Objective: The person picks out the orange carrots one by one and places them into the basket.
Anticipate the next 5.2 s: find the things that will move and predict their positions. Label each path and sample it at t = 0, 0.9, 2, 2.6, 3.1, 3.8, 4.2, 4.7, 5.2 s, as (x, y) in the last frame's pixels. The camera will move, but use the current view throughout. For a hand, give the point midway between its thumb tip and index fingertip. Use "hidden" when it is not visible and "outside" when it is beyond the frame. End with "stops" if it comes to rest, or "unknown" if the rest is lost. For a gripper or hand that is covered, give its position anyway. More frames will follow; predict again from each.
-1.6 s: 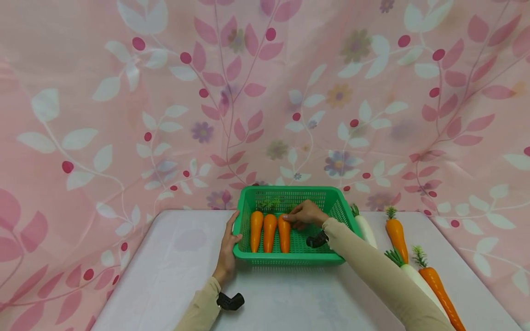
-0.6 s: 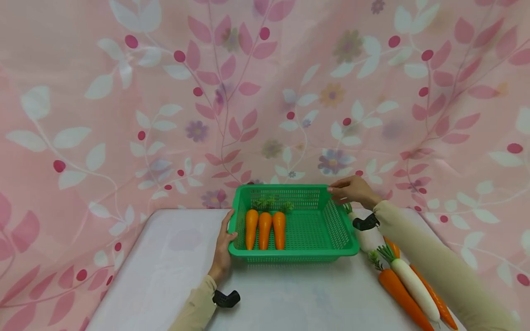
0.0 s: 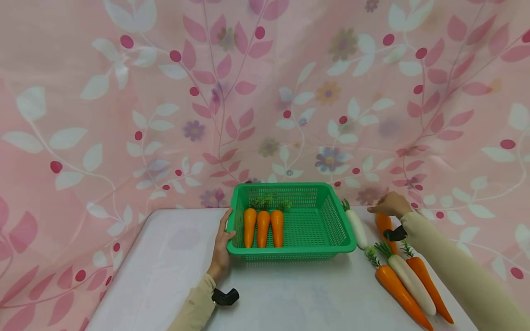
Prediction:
short orange carrot: (385, 229) (390, 229) (388, 230) (380, 211) (372, 203) (359, 197) (345, 197) (322, 202) (300, 211)
right hand: (373, 211) (387, 220) (384, 217) (380, 198) (372, 188) (359, 182) (345, 182) (323, 187) (302, 195)

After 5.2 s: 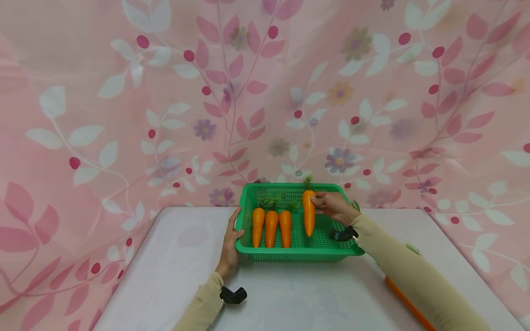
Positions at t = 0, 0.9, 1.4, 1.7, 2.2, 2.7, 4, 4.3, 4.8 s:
short orange carrot: (309, 211) (302, 227) (301, 228) (301, 228) (300, 228) (303, 230) stops
right hand: (311, 196) (301, 216) (300, 218) (299, 219) (296, 219) (300, 217) (363, 225) (378, 249) (391, 271)

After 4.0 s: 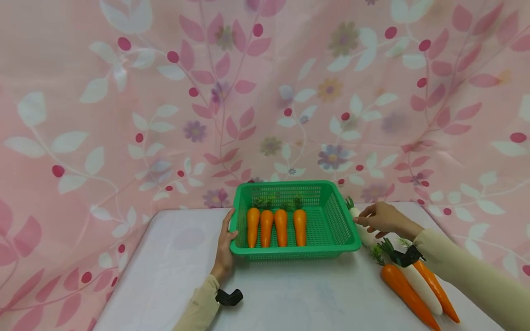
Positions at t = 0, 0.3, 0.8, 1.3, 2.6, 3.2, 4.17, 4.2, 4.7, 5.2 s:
long orange carrot: (407, 294) (407, 294) (407, 294) (410, 302) (399, 293) (394, 293) (385, 259) (384, 257) (369, 241) (350, 226)
right hand: (357, 222) (372, 245) (385, 266) (389, 277) (378, 274) (381, 268) (379, 233) (378, 232) (365, 215) (346, 203)

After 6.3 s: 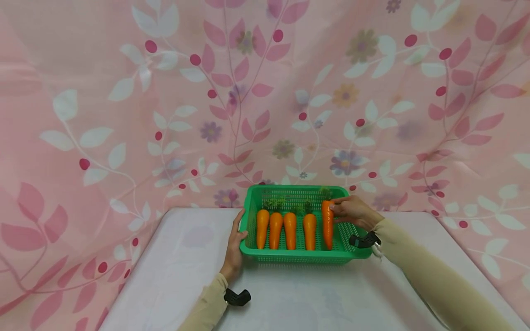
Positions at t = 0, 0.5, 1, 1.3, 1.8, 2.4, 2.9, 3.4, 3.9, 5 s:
long orange carrot: (328, 224) (325, 227) (322, 231) stops
right hand: (329, 205) (324, 209) (321, 215) (320, 216) (315, 218) (315, 217) (321, 217) (342, 203) (395, 211) (435, 263)

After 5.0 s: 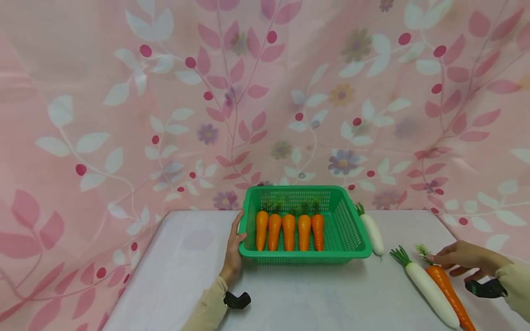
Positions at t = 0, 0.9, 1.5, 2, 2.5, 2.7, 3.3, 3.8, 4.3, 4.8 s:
long orange carrot: (450, 294) (449, 295) (446, 290) (447, 287) (447, 285) (445, 283) (428, 262) (412, 253) (391, 241) (376, 232)
right hand: (436, 261) (433, 270) (436, 263) (440, 262) (438, 260) (437, 258) (424, 238) (411, 227) (390, 217) (377, 210)

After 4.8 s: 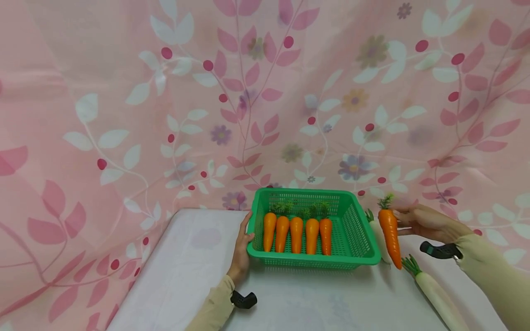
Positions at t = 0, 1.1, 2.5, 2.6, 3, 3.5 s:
long orange carrot: (390, 236) (346, 228) (341, 235) stops
right hand: (387, 216) (346, 206) (338, 219) (337, 220) (336, 221) (334, 224)

